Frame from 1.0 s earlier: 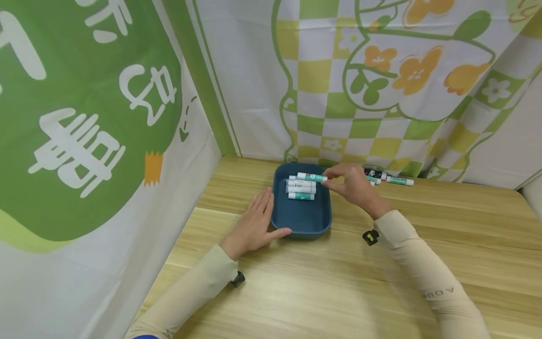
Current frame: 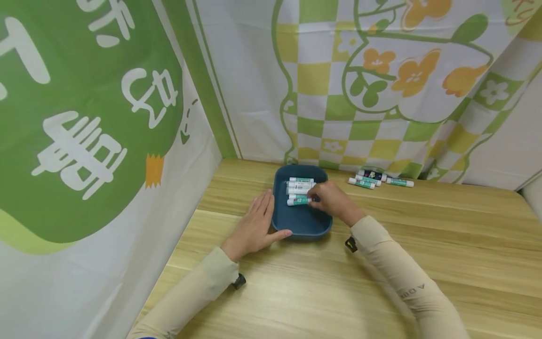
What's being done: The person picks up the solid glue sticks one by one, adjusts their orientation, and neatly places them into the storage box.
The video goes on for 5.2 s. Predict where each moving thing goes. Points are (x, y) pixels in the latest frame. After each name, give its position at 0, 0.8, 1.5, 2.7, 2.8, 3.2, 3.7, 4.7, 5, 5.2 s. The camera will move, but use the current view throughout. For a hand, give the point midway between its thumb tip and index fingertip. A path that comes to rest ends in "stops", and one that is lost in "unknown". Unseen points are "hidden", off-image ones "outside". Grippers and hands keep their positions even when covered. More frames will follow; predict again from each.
white and green glue stick: (362, 183) (362, 183) (362, 183) (362, 183) (362, 183) (361, 183) (361, 182) (345, 179) (333, 178) (323, 183)
right hand: (300, 200) (303, 204) (305, 192) (361, 190) (361, 191) (362, 190) (360, 186) (346, 183) (334, 181) (324, 185)

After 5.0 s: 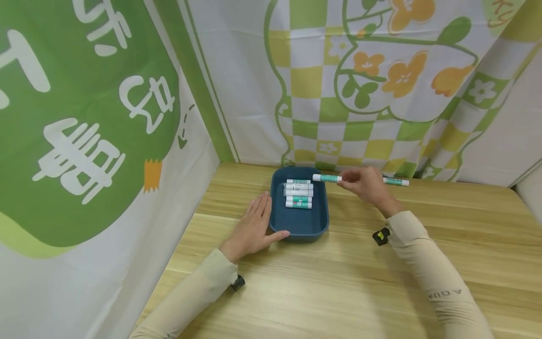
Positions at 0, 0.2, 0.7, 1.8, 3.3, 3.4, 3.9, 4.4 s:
white and green glue stick: (328, 178) (318, 183) (300, 203) (296, 209) stops
right hand: (329, 181) (320, 185) (302, 202) (301, 209) (351, 182) (357, 182) (366, 184) (364, 185)

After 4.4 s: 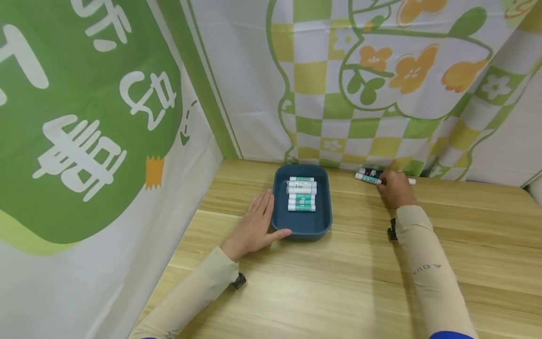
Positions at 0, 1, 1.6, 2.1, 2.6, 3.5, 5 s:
white and green glue stick: (368, 179) (363, 177) (341, 176) (318, 189) (301, 204) (300, 213) (301, 214)
right hand: (369, 184) (363, 183) (343, 182) (322, 192) (305, 205) (306, 211) (362, 173)

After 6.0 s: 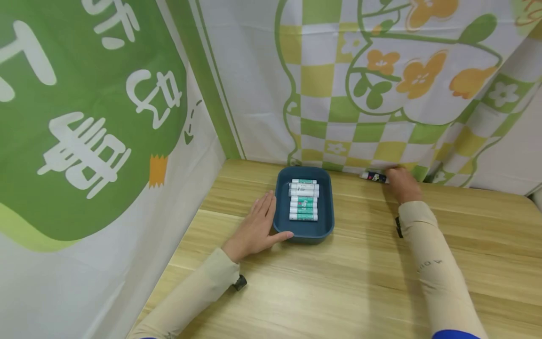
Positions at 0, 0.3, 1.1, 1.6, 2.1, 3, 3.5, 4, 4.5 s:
dark-labeled glue stick: (375, 177) (374, 177) (370, 176) (361, 171) (337, 179) (303, 215) (300, 220) stops
right hand: (376, 181) (374, 182) (369, 180) (364, 174) (341, 181) (305, 216) (302, 220) (306, 222) (307, 223)

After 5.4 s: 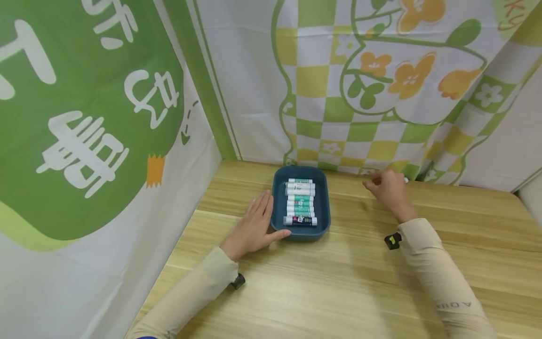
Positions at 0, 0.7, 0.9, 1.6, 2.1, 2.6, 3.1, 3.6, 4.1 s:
white and green glue stick: (405, 179) hidden hidden hidden (403, 181) (400, 180) (372, 180) (335, 191) (304, 216)
right hand: (357, 181) (376, 185) (379, 182) (391, 184) (397, 186) (396, 190) (372, 189) (337, 198) (307, 219)

